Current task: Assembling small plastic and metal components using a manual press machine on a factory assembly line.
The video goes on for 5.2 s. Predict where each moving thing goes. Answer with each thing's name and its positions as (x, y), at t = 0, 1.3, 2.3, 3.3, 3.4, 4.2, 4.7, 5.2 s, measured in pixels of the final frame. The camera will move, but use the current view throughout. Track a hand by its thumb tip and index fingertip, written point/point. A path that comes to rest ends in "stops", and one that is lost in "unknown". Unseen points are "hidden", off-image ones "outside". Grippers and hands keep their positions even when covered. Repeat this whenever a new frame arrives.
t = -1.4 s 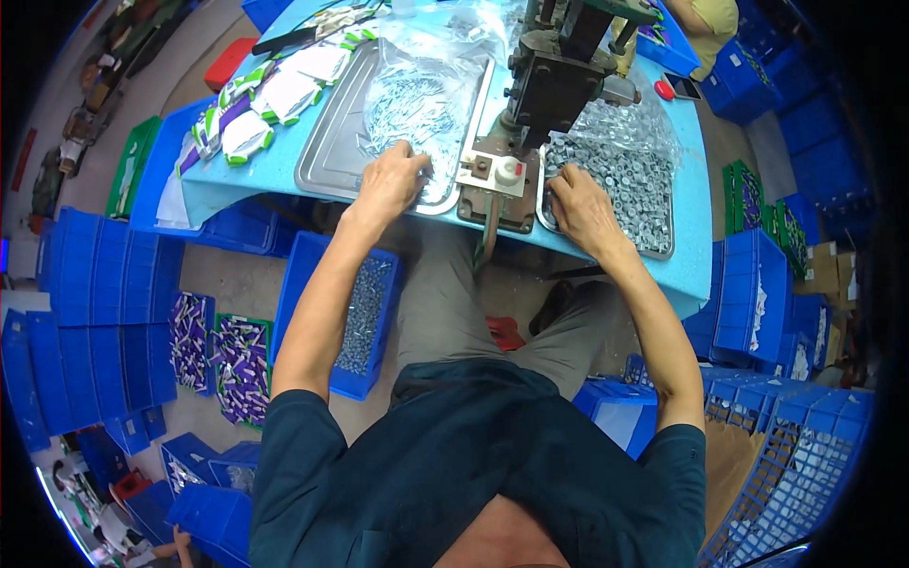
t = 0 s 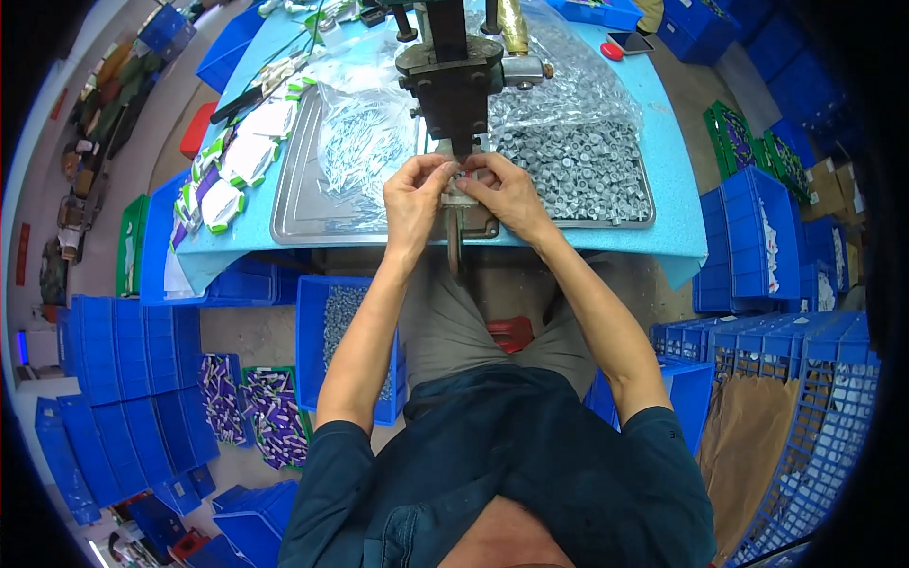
brass-colored press lever handle: (511, 26) (511, 26) (511, 26) (511, 26) (511, 26) (502, 104) (513, 26) (513, 26)
left hand: (451, 166)/(449, 165) (444, 184)/(437, 179) (389, 205)/(384, 197) (452, 167)/(451, 165) (454, 167)/(453, 166) (471, 176)/(459, 168) (376, 224)/(369, 212) (382, 207)/(375, 203)
right hand: (460, 184)/(466, 167) (551, 75)/(541, 79) (520, 181)/(517, 167) (478, 198)/(465, 180) (478, 197)/(465, 179) (725, 88)/outside (538, 203)/(524, 193) (483, 175)/(483, 167)

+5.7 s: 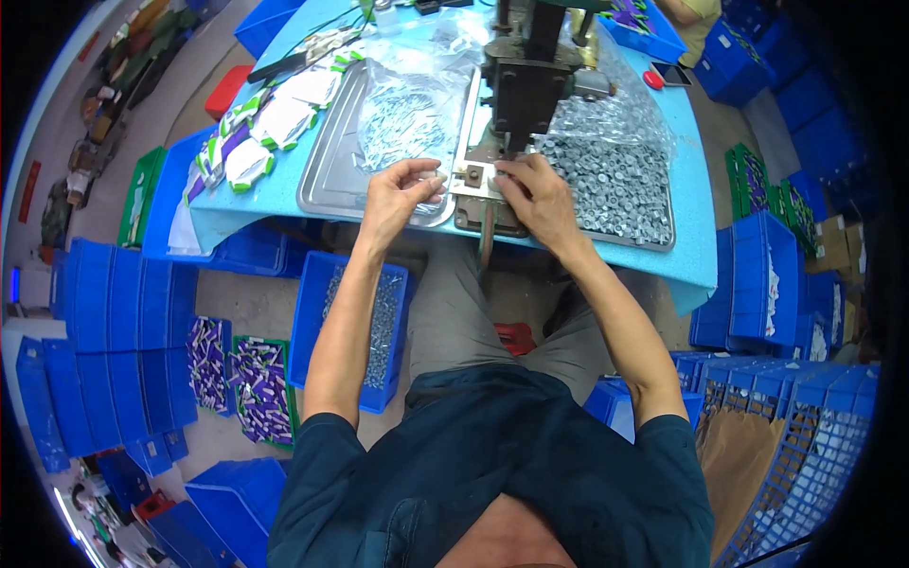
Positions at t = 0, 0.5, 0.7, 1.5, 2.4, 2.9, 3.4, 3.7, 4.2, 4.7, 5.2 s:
brass-colored press lever handle: (585, 37) (585, 37) (585, 37) (585, 37) (634, 78) (585, 41) (585, 41) (585, 41) (585, 41) (585, 41) (593, 46)
left hand: (440, 179)/(438, 164) (486, 173)/(487, 167) (490, 164)/(491, 161) (494, 169)/(492, 166) (513, 175)/(500, 164) (405, 189)/(403, 175) (411, 174)/(409, 170) (458, 173)/(463, 166) (498, 165)/(492, 165) (499, 168)/(492, 165) (501, 172)/(490, 165)
right hand: (500, 180)/(502, 168) (497, 182)/(497, 166) (496, 181)/(499, 163) (495, 182)/(500, 167) (796, 148)/(717, 33) (550, 201)/(545, 191) (543, 183)/(547, 176) (497, 177)/(500, 166) (501, 182)/(504, 164) (503, 183)/(500, 165) outside

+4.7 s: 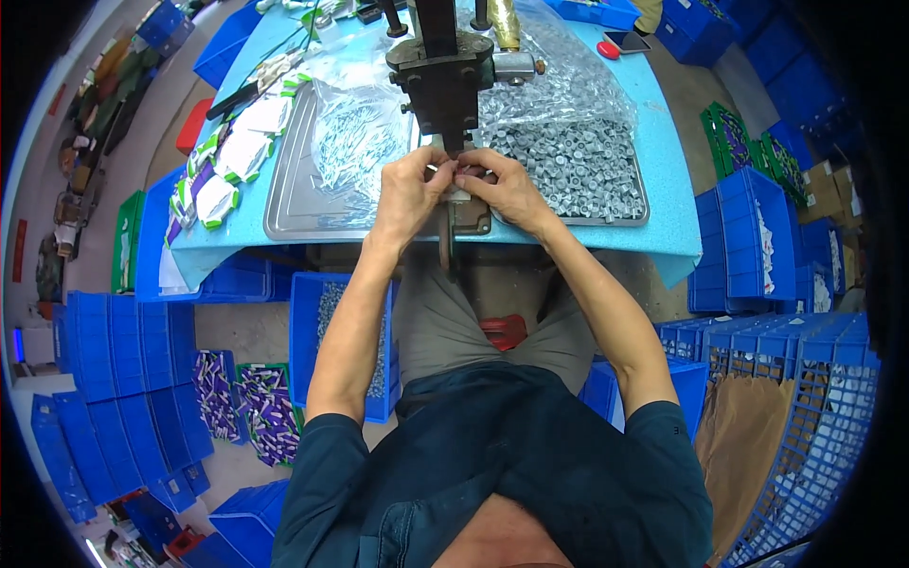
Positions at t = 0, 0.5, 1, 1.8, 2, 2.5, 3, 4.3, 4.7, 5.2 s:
thin metal pin: hidden hidden hidden hidden hidden hidden hidden (359, 193) (411, 170) hidden
left hand: (453, 167)/(446, 165) (456, 172)/(444, 165) (409, 190)/(405, 184) (372, 189)/(367, 187) (415, 177)/(416, 168) (454, 164)/(452, 162) (445, 174)/(438, 169) (372, 195)/(370, 189) (415, 171)/(408, 158) (439, 175)/(434, 167)
right hand: (461, 182)/(457, 163) outside (543, 115)/(536, 114) (516, 176)/(514, 158) (458, 174)/(456, 162) (471, 196)/(459, 175) unknown

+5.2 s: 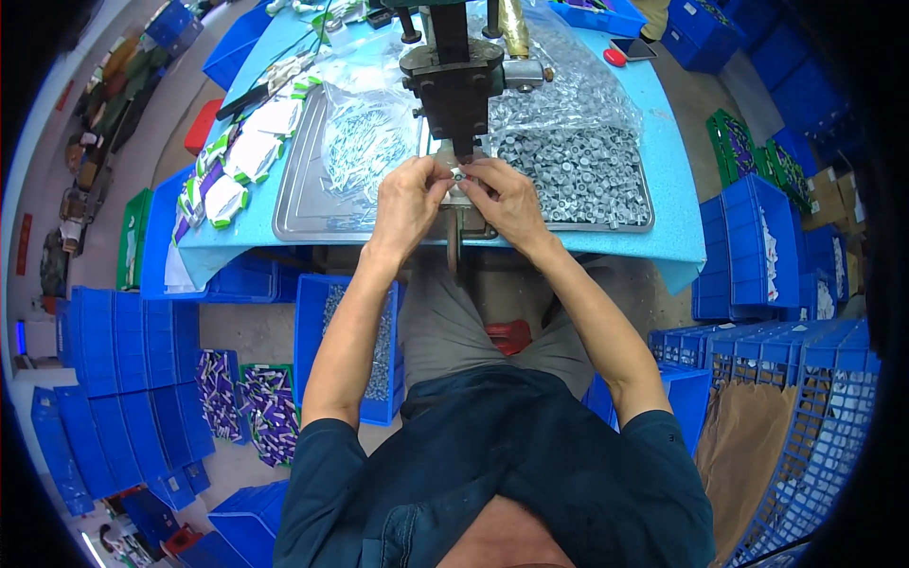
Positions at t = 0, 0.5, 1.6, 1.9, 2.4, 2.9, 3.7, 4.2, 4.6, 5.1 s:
brass-colored press lever handle: (513, 26) (513, 26) (513, 26) (505, 36) (513, 34) (513, 34) (513, 34) (510, 32) (480, 25) (516, 31)
left hand: (446, 179)/(442, 171) (436, 180)/(433, 171) (463, 175)/(458, 170) (460, 177)/(454, 174) (396, 207)/(389, 198) (364, 209)/(357, 207) (458, 169)/(458, 166) (463, 174)/(453, 171) (479, 174)/(465, 167) (392, 217)/(386, 212)
right hand: (464, 185)/(466, 170) (463, 185)/(465, 170) (509, 97)/(490, 98) outside (547, 170)/(537, 161) (513, 187)/(513, 181) (464, 184)/(468, 166) outside outside (523, 199)/(522, 191)

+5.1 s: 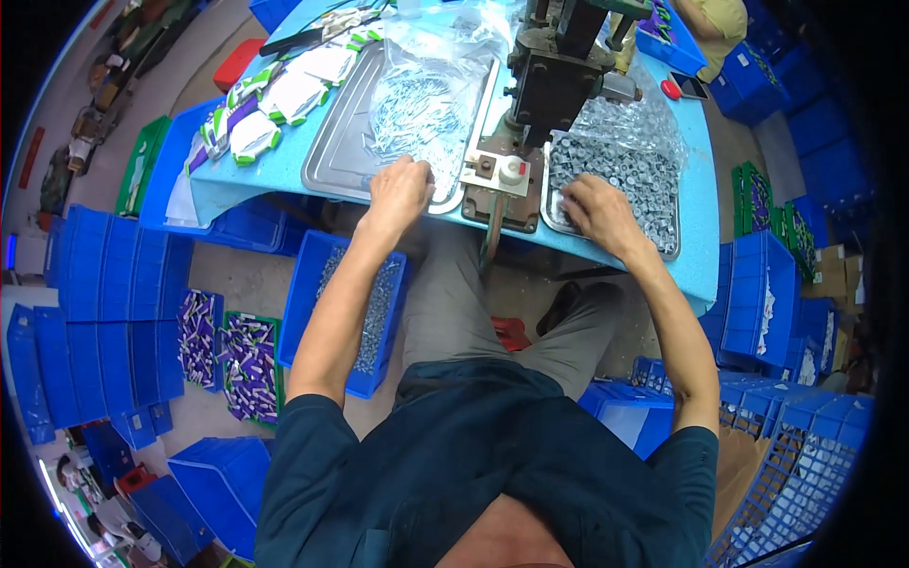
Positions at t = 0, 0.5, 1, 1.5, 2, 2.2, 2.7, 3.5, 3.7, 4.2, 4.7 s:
brass-colored press lever handle: (622, 48) (622, 48) (622, 48) (622, 48) (691, 123) (610, 35) (620, 48) stops
left hand: (431, 188)/(425, 182) (452, 175)/(453, 167) (517, 158)/(515, 156) (516, 162)/(514, 157) (532, 166)/(525, 158) (511, 164)/(501, 159) (422, 185)/(417, 175) (491, 164)/(486, 160) (488, 166)/(484, 164) (492, 166)/(493, 158) (508, 153)/(509, 152)
right hand: (566, 202)/(567, 194) (510, 156)/(519, 154) (513, 174)/(519, 157) (528, 162)/(524, 148) (737, 239)/(749, 156) outside (578, 218)/(577, 210) (519, 169)/(534, 177) (516, 170)/(515, 158) (513, 157)/(503, 154) (512, 172)/(519, 157)

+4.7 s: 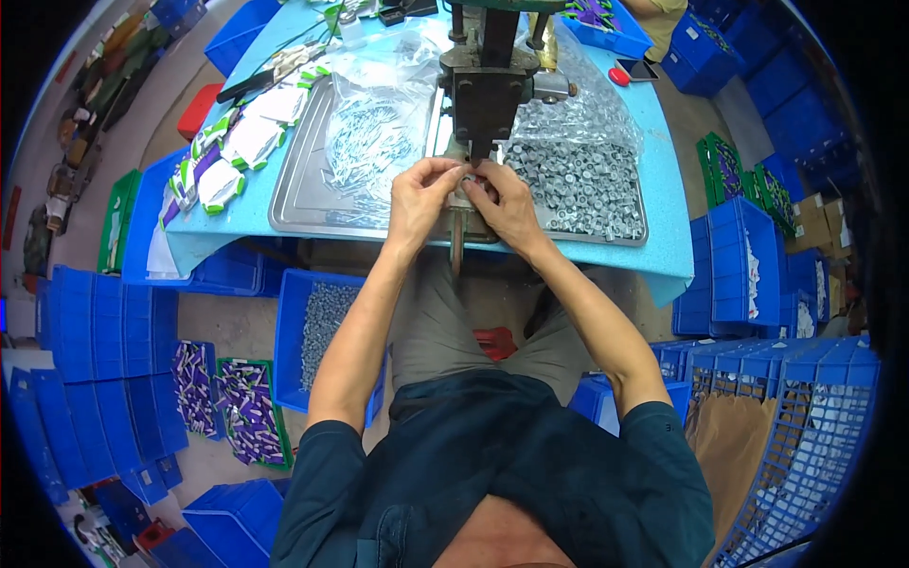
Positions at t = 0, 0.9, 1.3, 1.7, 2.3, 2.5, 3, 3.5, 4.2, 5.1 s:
brass-colored press lever handle: (545, 45) (575, 103) (548, 48) (548, 48) (548, 48) (548, 48) (548, 48) (577, 110) (548, 49) (548, 49)
left hand: (459, 170)/(460, 168) (479, 181)/(472, 173) (418, 201)/(415, 189) (382, 212)/(376, 205) (448, 187)/(451, 174) (459, 173)/(463, 168) (467, 172)/(462, 170) (486, 183)/(471, 170) (388, 210)/(385, 200) (388, 210)/(388, 205)
right hand: (467, 187)/(472, 172) (759, 103)/(664, 45) (562, 155)/(552, 153) (528, 212)/(525, 204) (497, 204)/(471, 185) (497, 202)/(472, 185) (498, 197)/(476, 180) (731, 189)/(686, 79) (533, 210)/(526, 203) (467, 182)/(476, 177)

